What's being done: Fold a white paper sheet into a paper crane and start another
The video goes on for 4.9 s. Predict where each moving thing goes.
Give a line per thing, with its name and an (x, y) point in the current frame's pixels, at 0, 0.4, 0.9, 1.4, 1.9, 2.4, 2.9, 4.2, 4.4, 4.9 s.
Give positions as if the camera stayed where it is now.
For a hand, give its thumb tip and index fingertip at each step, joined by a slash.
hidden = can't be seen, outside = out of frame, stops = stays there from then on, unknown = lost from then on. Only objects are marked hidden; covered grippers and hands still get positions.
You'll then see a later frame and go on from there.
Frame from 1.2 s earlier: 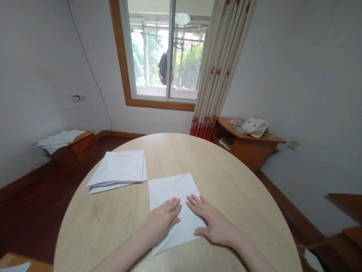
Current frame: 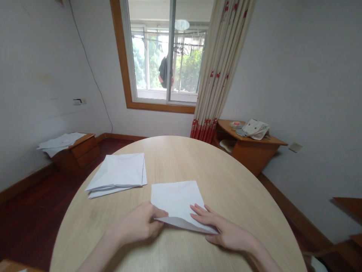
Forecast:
left hand: (161, 224)/(166, 234) (169, 221)/(165, 227) (167, 207)/(162, 218) (168, 206)/(165, 199) (163, 208)/(162, 195) (162, 208)/(159, 182) (164, 211)/(169, 189) (169, 213)/(169, 195) (166, 214)/(169, 196) (159, 219)/(164, 196)
right hand: (212, 241)/(189, 214) (206, 229)/(190, 220) (203, 219)/(203, 222) (196, 201)/(194, 203) (195, 213)/(193, 206) (195, 211)/(196, 187) (194, 209)/(194, 186) (192, 212)/(187, 194) (194, 212)/(189, 193) (199, 213)/(197, 190)

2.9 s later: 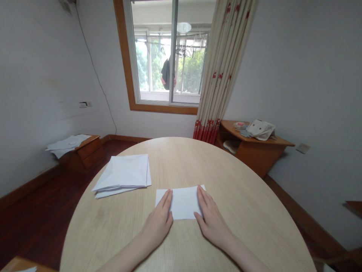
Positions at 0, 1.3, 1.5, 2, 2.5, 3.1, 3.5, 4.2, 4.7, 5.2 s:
left hand: (168, 212)/(173, 191) (174, 215)/(173, 196) (171, 215)/(173, 197) (164, 220)/(169, 197) (159, 222)/(166, 195) (161, 219)/(166, 191) (163, 213)/(167, 189) (165, 203)/(168, 182) (163, 204)/(169, 189) (160, 206)/(169, 199)
right hand: (198, 210)/(198, 188) (197, 213)/(191, 195) (198, 214)/(193, 194) (203, 215)/(201, 192) (208, 214)/(207, 191) (207, 212)/(204, 191) (205, 200)/(202, 188) (206, 197)/(203, 189) (216, 193)/(207, 195) (198, 217)/(192, 212)

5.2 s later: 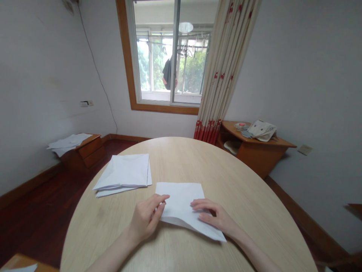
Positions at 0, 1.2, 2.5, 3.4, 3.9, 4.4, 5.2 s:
left hand: (161, 205)/(169, 198) (172, 223)/(183, 215) (172, 253)/(187, 215) (167, 234)/(184, 217) (173, 214)/(179, 215) (167, 200)/(166, 213) (167, 208)/(163, 184)
right hand: (198, 217)/(193, 212) (192, 218)/(186, 205) (195, 229)/(185, 207) (197, 220)/(189, 205) (206, 208)/(191, 213) (222, 196)/(198, 210) (202, 204)/(202, 193)

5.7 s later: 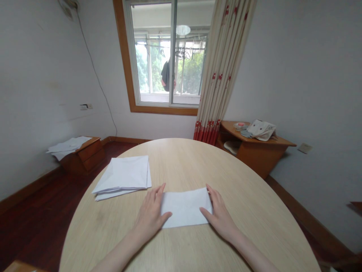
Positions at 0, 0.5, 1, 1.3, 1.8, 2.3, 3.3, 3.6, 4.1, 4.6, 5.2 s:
white paper sheet: (185, 208) (183, 208) (184, 209) (183, 209) (184, 209) (185, 209) (185, 206) (185, 204) (185, 198) (187, 196) (186, 194)
left hand: (166, 210)/(165, 184) (177, 216)/(180, 197) (182, 221)/(179, 200) (181, 222)/(177, 199) (176, 226)/(173, 198) (168, 230)/(171, 197) (168, 227)/(171, 194) (167, 217)/(167, 184) (163, 197)/(159, 181) (157, 195)/(162, 198) (158, 196)/(160, 188)
right hand: (204, 205)/(206, 185) (192, 214)/(191, 192) (188, 220)/(189, 196) (189, 219)/(188, 197) (193, 218)/(193, 195) (201, 219)/(202, 192) unknown

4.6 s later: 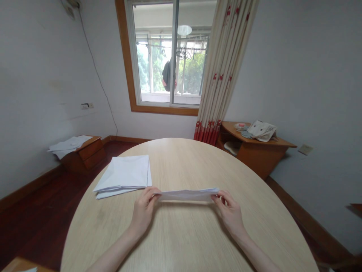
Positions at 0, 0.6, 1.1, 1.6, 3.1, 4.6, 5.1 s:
white paper sheet: (187, 196) (186, 193) (183, 195) (182, 198) (179, 193) (183, 197) (181, 203)
left hand: (158, 194)/(162, 197) (158, 194)/(160, 187) (157, 194)/(155, 180) (176, 208)/(174, 196) (159, 203)/(156, 177) (163, 206)/(172, 206) (163, 207)/(174, 209)
right hand: (212, 194)/(212, 198) (212, 196)/(210, 198) (212, 199)/(209, 202) (208, 202)/(205, 206) (214, 199)/(209, 201) (212, 197)/(208, 200) (209, 201)/(203, 203)

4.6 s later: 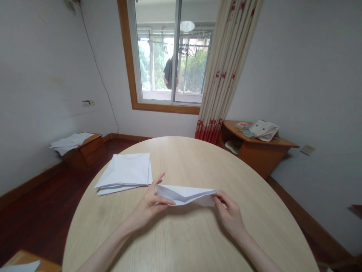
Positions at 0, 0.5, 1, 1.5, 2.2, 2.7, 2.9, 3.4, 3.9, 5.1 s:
white paper sheet: (184, 196) (182, 201) (181, 207) (181, 208) (181, 206) (182, 205) (182, 206) (184, 203) (186, 205) (185, 202)
left hand: (164, 204)/(173, 204) (164, 205)/(175, 207) (173, 210)/(176, 207) (169, 197)/(173, 198) (170, 208)/(180, 195) (159, 206)/(177, 196) (163, 202)/(170, 187) (169, 198)/(174, 194) (175, 204)/(181, 194) (180, 214)/(189, 203)
right hand: (214, 196)/(209, 198) (210, 200)/(205, 202) (209, 205)/(203, 208) (209, 208)/(201, 210) (205, 208)/(199, 210) (207, 205)/(202, 208) (208, 204)/(203, 208) (208, 206)/(203, 209) (204, 210)/(198, 210) (196, 216)/(189, 208)

